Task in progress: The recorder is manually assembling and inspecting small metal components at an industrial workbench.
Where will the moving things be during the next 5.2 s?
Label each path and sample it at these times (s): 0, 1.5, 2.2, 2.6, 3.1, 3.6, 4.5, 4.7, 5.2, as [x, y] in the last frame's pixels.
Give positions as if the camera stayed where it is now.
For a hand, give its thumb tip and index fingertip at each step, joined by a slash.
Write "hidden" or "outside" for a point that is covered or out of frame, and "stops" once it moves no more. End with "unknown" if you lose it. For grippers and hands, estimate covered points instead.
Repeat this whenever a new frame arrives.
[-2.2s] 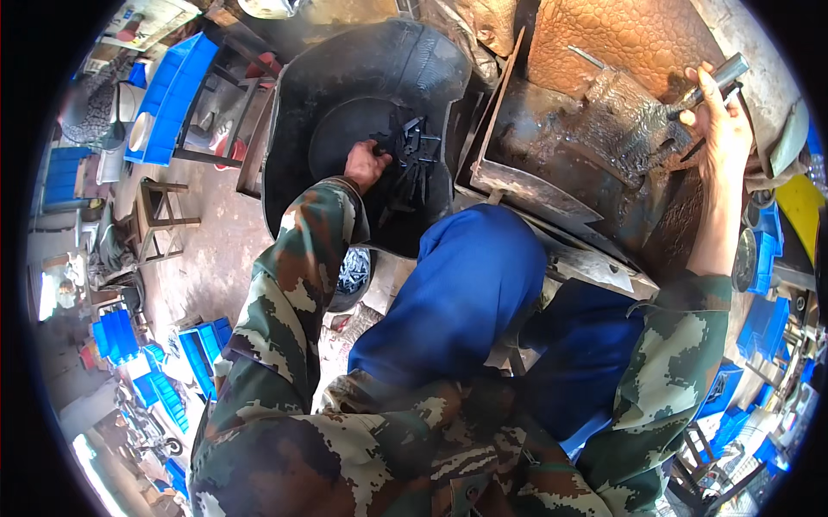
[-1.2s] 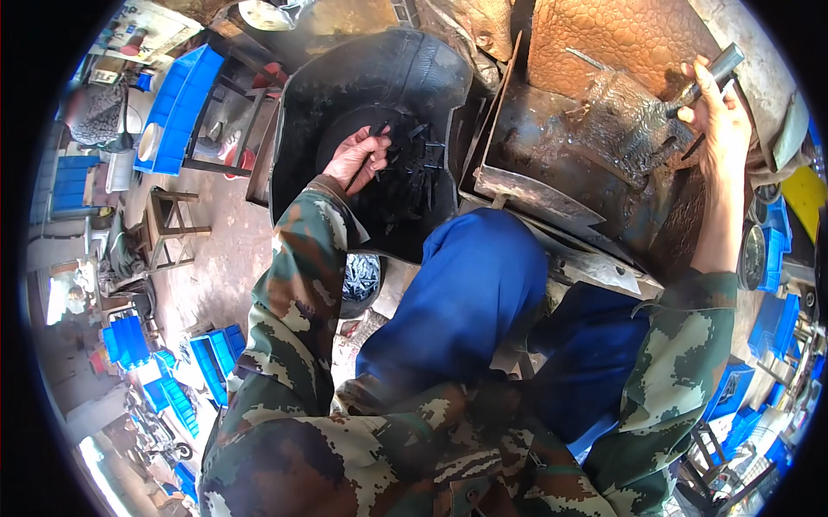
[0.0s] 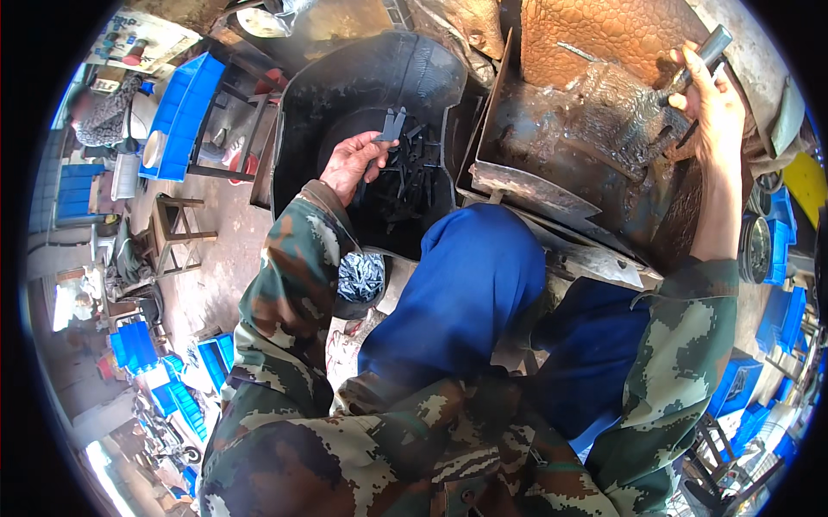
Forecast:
clamp jig with steel lever handle: [661, 100] [663, 102] [660, 99] [663, 100] [662, 99] [661, 96] [708, 53] [711, 55] [720, 60]
bunch of dark metal plier blanks: [389, 131] [379, 171] [358, 177] [386, 202] [368, 151] [396, 131] [680, 65] [722, 55] [681, 55]
left hand: [385, 144]/[395, 144] [381, 185]/[381, 167] [359, 185]/[359, 171] [381, 213]/[385, 196] [362, 167]/[368, 166] [385, 150]/[392, 143] [659, 62]/[666, 94] [713, 83]/[715, 91] [675, 72]/[680, 75]
right hand: [687, 56]/[682, 48] [686, 52]/[683, 48] [684, 52]/[681, 45] [685, 54]/[685, 50] [685, 52]/[683, 50] [682, 52]/[681, 48] [687, 60]/[684, 54] [703, 82]/[701, 75] [699, 62]/[693, 55]

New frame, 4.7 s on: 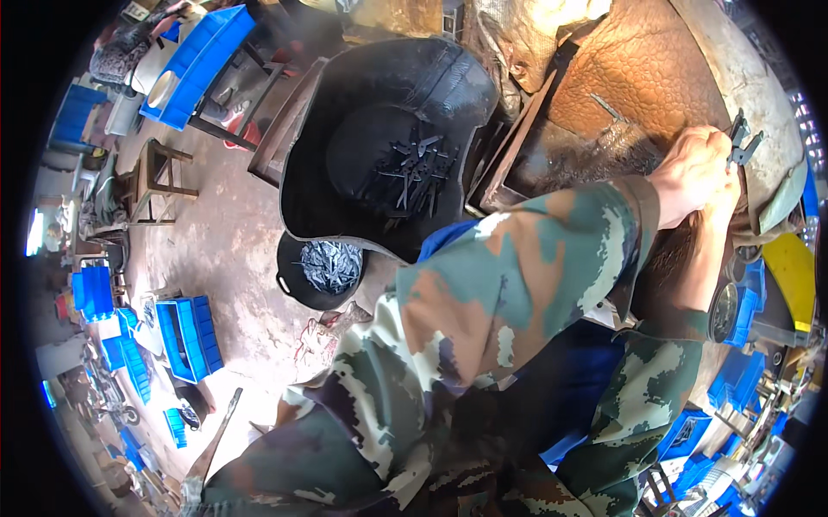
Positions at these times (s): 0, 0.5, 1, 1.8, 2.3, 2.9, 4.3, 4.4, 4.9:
clamp jig with steel lever handle: [726, 136] [732, 142] [739, 146] [658, 237] [604, 265] stops
bunch of dark metal plier blanks: [739, 146] [703, 136] [707, 153] [702, 153] [629, 161] [651, 154] [615, 179] [609, 176] [602, 135]
dark metal plier blank: hidden hidden hidden hidden [627, 309] [705, 238] [681, 274] [680, 274] [698, 272]
ground metal plier blank: [605, 107] [605, 107] [605, 107] hidden hidden [660, 175] [691, 225] [687, 229] [695, 276]
left hand: [724, 168]/[724, 174] [693, 149]/[696, 152] [698, 174]/[695, 159] [693, 167]/[677, 170] [620, 169]/[607, 160] [648, 176]/[645, 182] [609, 189]/[613, 191] [603, 187]/[603, 183] [596, 148]/[587, 132]
right hand: [711, 157]/[710, 150] [714, 142]/[710, 133] [719, 150]/[714, 139] [662, 256]/[665, 237] [610, 324]/[607, 294] [692, 224]/[684, 212] [717, 234]/[699, 221] [720, 237]/[701, 222] [686, 255]/[676, 252]

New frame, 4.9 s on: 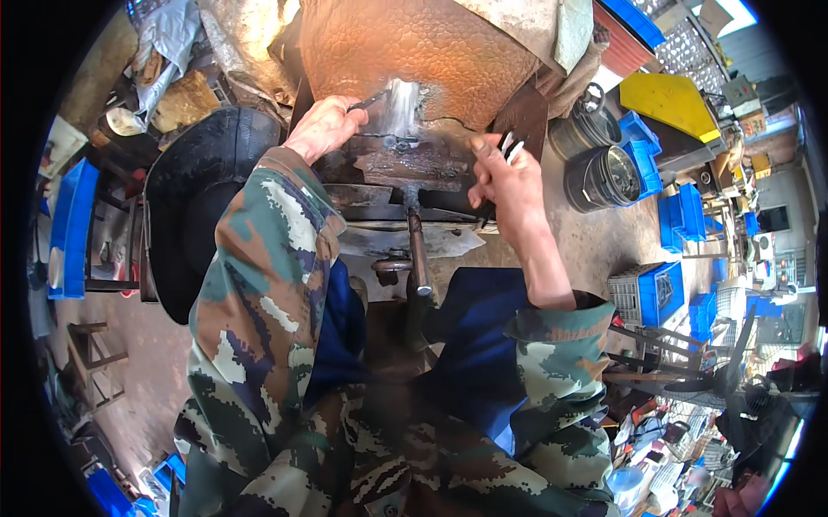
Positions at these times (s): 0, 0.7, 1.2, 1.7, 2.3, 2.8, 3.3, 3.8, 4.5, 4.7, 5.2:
clamp jig with steel lever handle: [413, 199] [412, 192] [417, 95] [440, 59] [463, 41] [465, 39] [462, 38] [461, 37] [451, 41] [450, 34] [451, 32]
bunch of dark metal plier blanks: [365, 103] [358, 94] [352, 64] [406, 58] [431, 68] [428, 68] [424, 70] stops
dark metal plier blank: [505, 146] [471, 112] [446, 90] [469, 45] [477, 45] [476, 46] [472, 45] [471, 46] [461, 47] stops
left hand: [361, 117]/[355, 110] [355, 104]/[351, 100] [359, 75]/[357, 84] [401, 72]/[397, 82] [425, 86]/[414, 95] [420, 87]/[411, 97] [417, 87]/[409, 98] [417, 91]/[408, 102] [416, 90]/[407, 99] stops
right hand: [478, 141]/[472, 146] [439, 245]/[411, 221] [406, 86]/[415, 83] [437, 48]/[441, 46] [442, 48]/[449, 43] [443, 47]/[451, 42] [439, 48]/[448, 42] [437, 48]/[445, 44] [427, 48]/[436, 46] stops

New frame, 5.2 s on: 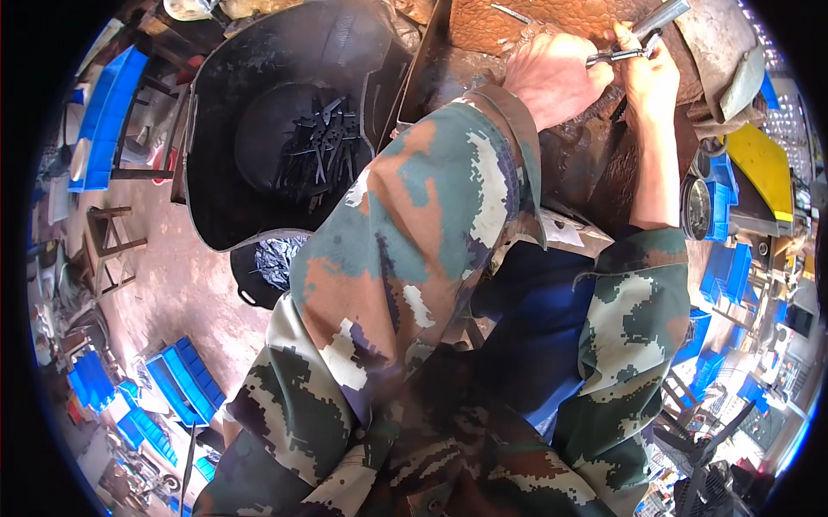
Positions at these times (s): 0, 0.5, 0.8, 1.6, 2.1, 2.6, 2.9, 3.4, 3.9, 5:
clamp jig with steel lever handle: [646, 26] [644, 27] [644, 29] [639, 30] [631, 30] [623, 62] [612, 54] [609, 57] [611, 58] [616, 82]
bunch of dark metal plier blanks: [613, 57] [612, 57] [612, 58] [607, 53] [595, 47] [591, 46] [578, 33] [573, 24] [571, 20] [574, 6]
dark metal plier blank: [651, 43] [649, 44] [650, 45] [646, 43] [641, 38] [650, 53] [645, 45] [644, 46] [643, 45] [638, 80]
left hand: [608, 73]/[586, 69] [605, 73]/[582, 68] [603, 73]/[581, 70] [597, 67]/[577, 66] [590, 59]/[567, 62] [588, 57]/[572, 66] [577, 46]/[559, 57] [577, 41]/[559, 51] [574, 36]/[560, 47] [577, 24]/[565, 30]
right hand: [618, 27]/[620, 28] [617, 26]/[619, 26] [615, 26]/[618, 27] [616, 25]/[617, 33] [612, 26]/[613, 36] [625, 39]/[622, 46] [617, 29]/[613, 34] [616, 29]/[615, 34] [615, 28]/[613, 36] [611, 61]/[612, 59]

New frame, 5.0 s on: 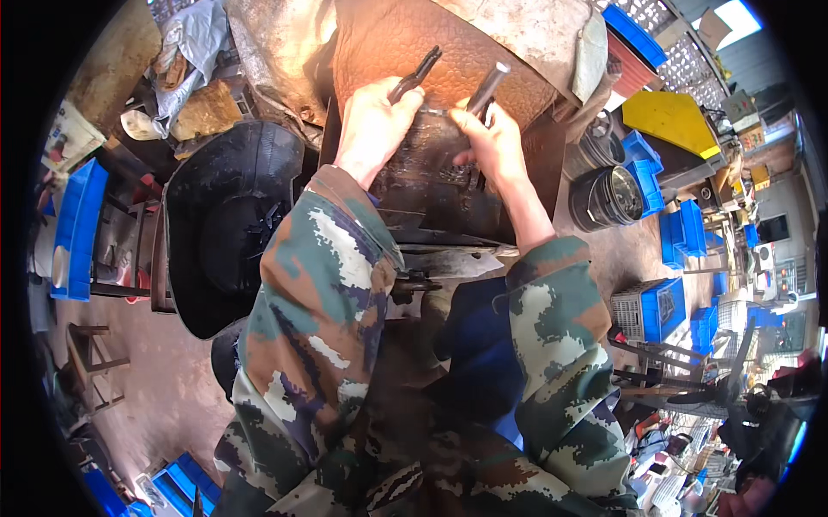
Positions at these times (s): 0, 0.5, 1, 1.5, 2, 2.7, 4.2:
clamp jig with steel lever handle: [466, 124] [443, 219] [450, 232] [450, 232] [450, 232] [450, 232] [448, 223]
bunch of dark metal plier blanks: [414, 78] [424, 106] [421, 151] [455, 122] [429, 136] [426, 159] [399, 129]
dark metal plier blank: [486, 112] [495, 143] [503, 173] [509, 145] [525, 161] [519, 211] hidden
ground metal plier blank: [379, 99] [379, 99] [379, 99] [474, 133] [488, 157] [515, 158] hidden
left hand: [419, 92]/[414, 100] [424, 119]/[417, 124] [412, 164]/[409, 163] [461, 143]/[463, 154] [422, 139]/[424, 152] [409, 169]/[418, 171] [383, 140]/[381, 141]
right hand: [457, 109]/[462, 106] [460, 263]/[440, 247] [484, 179]/[478, 177] [484, 138]/[474, 136] [502, 152]/[494, 155] [542, 154]/[524, 160] [471, 275]/[447, 254]

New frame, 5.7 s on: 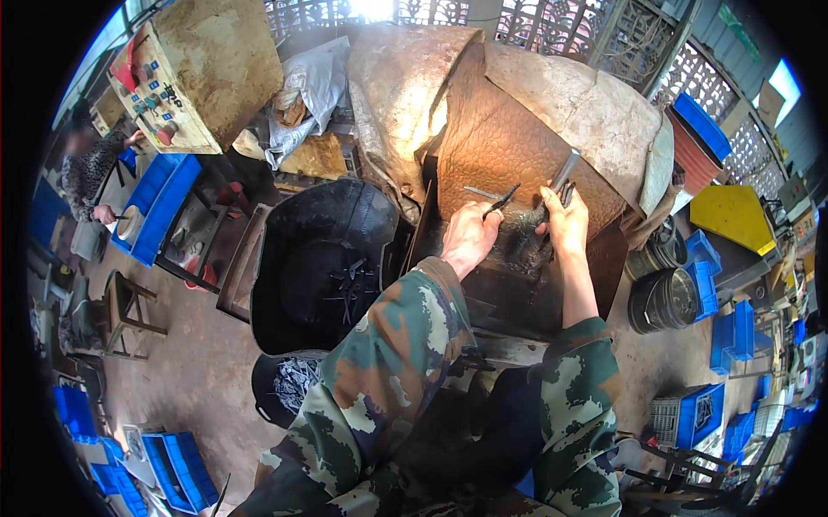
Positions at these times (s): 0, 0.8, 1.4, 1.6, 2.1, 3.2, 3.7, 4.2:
bunch of dark metal plier blanks: [501, 202] [513, 199] [410, 183] [380, 180] [332, 279] [338, 281] [349, 270] [352, 271]
shiny metal plier blank: hidden hidden hidden hidden hidden [328, 271] [337, 266] [344, 262]
left hand: [496, 215]/[493, 212] [500, 211]/[500, 211] [472, 195]/[467, 202] [371, 198]/[381, 198] [337, 288]/[328, 281] [327, 285]/[329, 285] [346, 285]/[339, 282] [344, 268]/[346, 273]

